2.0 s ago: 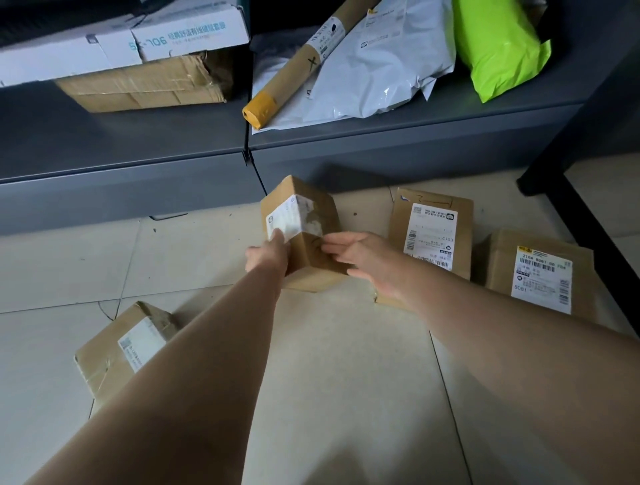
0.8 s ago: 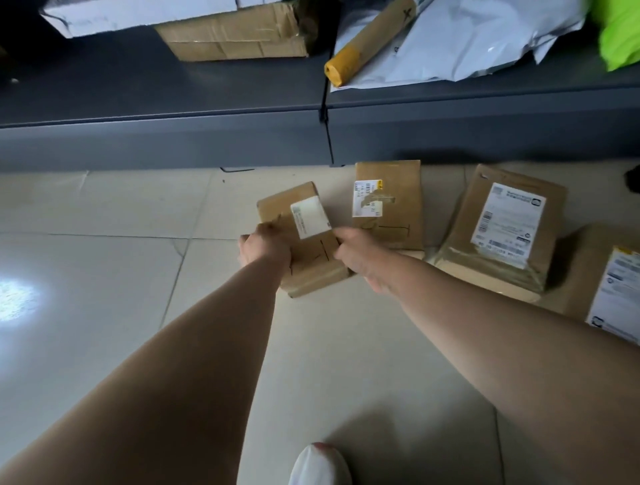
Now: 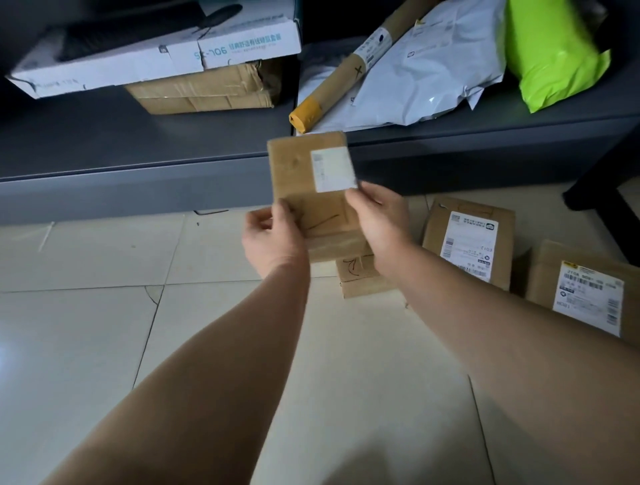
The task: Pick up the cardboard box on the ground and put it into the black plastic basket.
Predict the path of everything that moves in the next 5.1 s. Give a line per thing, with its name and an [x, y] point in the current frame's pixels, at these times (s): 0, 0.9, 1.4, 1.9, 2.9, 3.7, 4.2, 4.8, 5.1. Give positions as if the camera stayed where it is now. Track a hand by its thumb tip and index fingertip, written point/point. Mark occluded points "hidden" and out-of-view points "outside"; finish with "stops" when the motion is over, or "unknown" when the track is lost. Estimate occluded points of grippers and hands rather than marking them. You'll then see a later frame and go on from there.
small cardboard box with yellow-marked edge label: [362, 275] [372, 288] [444, 303] hidden hidden hidden hidden hidden hidden
cardboard box with small white label and handwriting: [315, 192] [369, 210] [419, 111] hidden hidden hidden hidden hidden hidden
left hand: [278, 203]/[282, 214] [322, 210]/[355, 225] [305, 113]/[385, 152] unknown
right hand: [347, 188]/[346, 182] [411, 200]/[384, 230] [519, 95]/[446, 141] unknown

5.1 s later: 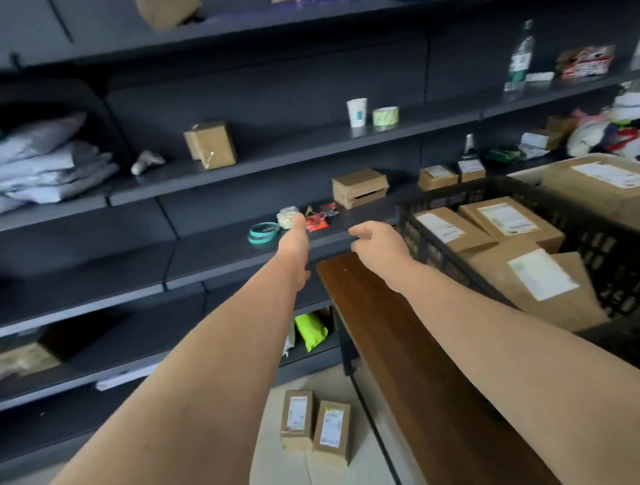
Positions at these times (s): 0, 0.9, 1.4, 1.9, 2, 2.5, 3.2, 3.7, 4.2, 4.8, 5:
taped cardboard box with white shipping label: [297, 418] [297, 418] [297, 418] [297, 418] [297, 418] [303, 413] [293, 411] [261, 380] [240, 330] [219, 259] [208, 256]
cardboard box with yellow-cornered label marked 8-1: [332, 430] [332, 430] [332, 430] [332, 430] [332, 430] [335, 429] [327, 421] [302, 392] [289, 343] [283, 277] [280, 282]
left hand: [300, 213]/[301, 236] [241, 319]/[243, 332] [268, 361]/[268, 376] [284, 397]/[283, 406] [287, 401]/[283, 407] [294, 409]/[286, 407] [289, 408]/[281, 408] [256, 376]/[249, 380] [234, 323]/[227, 326] [206, 251]/[200, 253] [190, 242]/[187, 243]
right hand: [357, 240]/[351, 225] [293, 337]/[292, 333] [320, 370]/[321, 372] [328, 403]/[327, 406] [332, 407]/[332, 410] [341, 427]/[348, 425] [328, 411]/[332, 416] [306, 371]/[313, 380] [296, 321]/[301, 330] [292, 257]/[293, 263] [294, 261]/[298, 267]

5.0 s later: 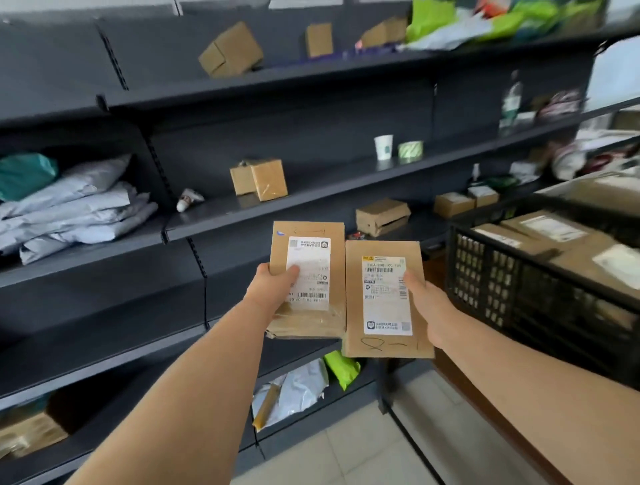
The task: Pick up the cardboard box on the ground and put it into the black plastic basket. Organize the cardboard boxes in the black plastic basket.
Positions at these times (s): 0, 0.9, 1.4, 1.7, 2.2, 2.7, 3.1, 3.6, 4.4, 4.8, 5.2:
cardboard box with small white label and handwriting: [605, 268] [605, 268] [605, 268] [605, 268] [605, 268] [605, 268] [605, 268] [611, 285] [624, 216] [615, 171] [588, 167]
taped cardboard box with white shipping label: [308, 278] [636, 193] outside [625, 142] [604, 182] outside stops
cardboard box with yellow-cornered label marked 8-1: [386, 297] outside outside outside [620, 185] outside stops
left hand: [295, 264]/[282, 268] [579, 171]/[531, 185] [614, 158]/[565, 174] [565, 148]/[533, 159] [554, 209]/[524, 213] [569, 205]/[539, 189] [593, 226]/[558, 221] [611, 243]/[555, 245] outside/[583, 171] [632, 130]/[588, 141] [629, 185]/[575, 156]
right hand: [408, 273]/[401, 281] outside outside outside [586, 188]/[569, 184] [614, 188]/[601, 189] [632, 236]/[617, 234] [627, 269]/[602, 263] outside/[626, 186] outside/[623, 152] [625, 142]/[603, 151]

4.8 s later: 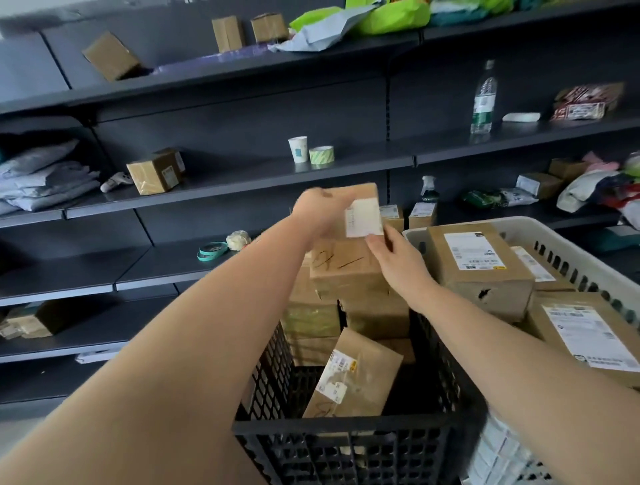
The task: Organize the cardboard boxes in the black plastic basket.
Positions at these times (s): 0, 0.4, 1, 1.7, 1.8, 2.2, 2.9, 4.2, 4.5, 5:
small cardboard box with yellow-marked edge label: [355, 378] [355, 378] [354, 379] [298, 386] [304, 387] stops
cardboard box with small white label and handwriting: [347, 238] [346, 224] [347, 228] [347, 228] [347, 228] [347, 228] [351, 241] [364, 383] [365, 386] [382, 385]
left hand: [352, 193]/[330, 195] [352, 260]/[325, 209] [322, 341]/[317, 346] [281, 366]/[285, 372] [279, 348]/[288, 343] [302, 236]/[299, 224] [316, 213]/[313, 227] [333, 353]/[332, 368] [335, 355]/[336, 367] [349, 367]/[350, 368]
right hand: [368, 229]/[371, 216] [382, 202]/[378, 206] [385, 344]/[394, 319] [335, 366]/[339, 345] [345, 354]/[342, 347] [405, 262]/[387, 254] [384, 224]/[380, 229] [396, 352]/[397, 361] [394, 347]/[392, 358] [403, 369]/[405, 369]

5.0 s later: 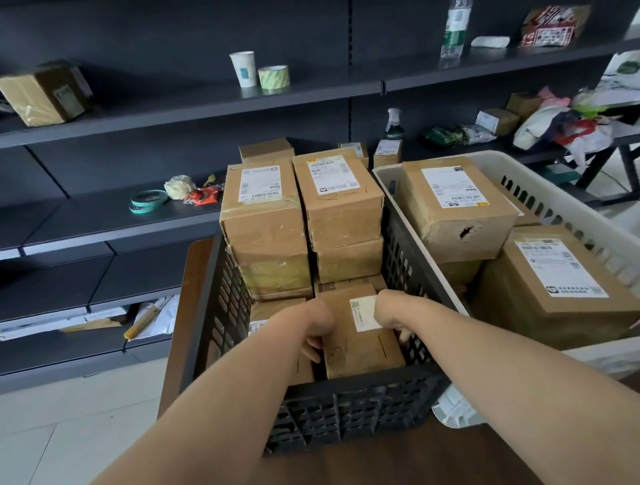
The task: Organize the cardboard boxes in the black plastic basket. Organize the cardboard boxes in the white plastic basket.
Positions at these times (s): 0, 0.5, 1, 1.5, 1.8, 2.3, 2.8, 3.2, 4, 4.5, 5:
taped cardboard box with white shipping label: [262, 205] [262, 205] [262, 205] [248, 226] [247, 270] [252, 332] [275, 319] stops
cardboard box with yellow-cornered label marked 8-1: [338, 195] [338, 195] [338, 195] [338, 195] [338, 195] [338, 195] [338, 195] [334, 191] [358, 256] [357, 304] [363, 297]
left hand: [325, 318]/[324, 319] [301, 278]/[311, 273] [230, 218]/[211, 191] [230, 215]/[223, 218] [238, 259]/[214, 247] [238, 350]/[226, 301] [294, 258]/[297, 243] [318, 215]/[302, 200] [344, 280]/[325, 276] [346, 348]/[341, 332] [371, 283]/[387, 273]
right hand: [381, 316]/[381, 314] [353, 270]/[338, 256] [305, 221]/[294, 189] [291, 211]/[298, 197] [287, 253]/[308, 224] [304, 336]/[294, 311] [357, 247]/[354, 220] [361, 209]/[364, 184] [390, 257]/[402, 245] [387, 329]/[388, 296] [458, 297]/[453, 268]

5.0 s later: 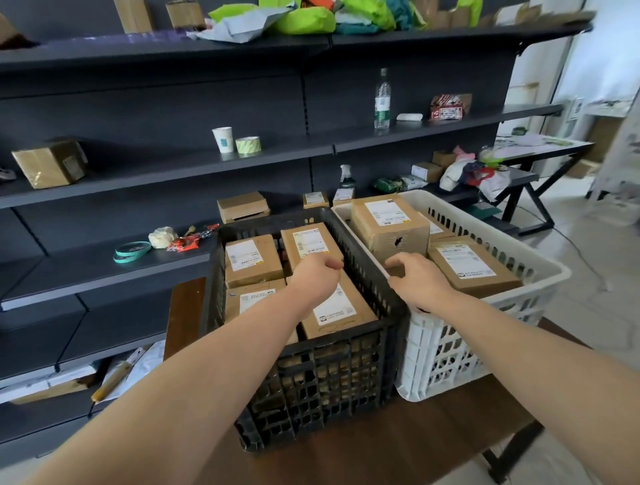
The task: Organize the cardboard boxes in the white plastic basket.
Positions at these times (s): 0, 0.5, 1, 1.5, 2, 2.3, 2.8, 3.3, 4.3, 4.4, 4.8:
cardboard box with torn hole: [390, 226] [390, 226] [390, 226] [395, 223] [421, 183] [432, 199] stops
cardboard box with large shipping label: [470, 267] [470, 267] [470, 267] [470, 267] [470, 267] [470, 267] [464, 274] [457, 278] [486, 274] [485, 274] [465, 276]
left hand: [331, 270]/[342, 265] [387, 233]/[389, 217] [420, 217]/[423, 207] [391, 222]/[365, 222] [418, 189]/[397, 180] [425, 216]/[402, 208] [452, 255]/[442, 265] [444, 244]/[419, 249] [470, 249]/[457, 288] [464, 257]/[456, 290] [443, 257]/[442, 274]
right hand: [390, 275]/[386, 259] [450, 241]/[437, 235] [441, 234]/[427, 225] [432, 239]/[417, 220] [445, 205]/[433, 184] [455, 228]/[445, 221] [468, 257]/[459, 248] [468, 254]/[460, 247] [468, 262]/[455, 237] [470, 262]/[462, 232] [478, 269]/[471, 249]

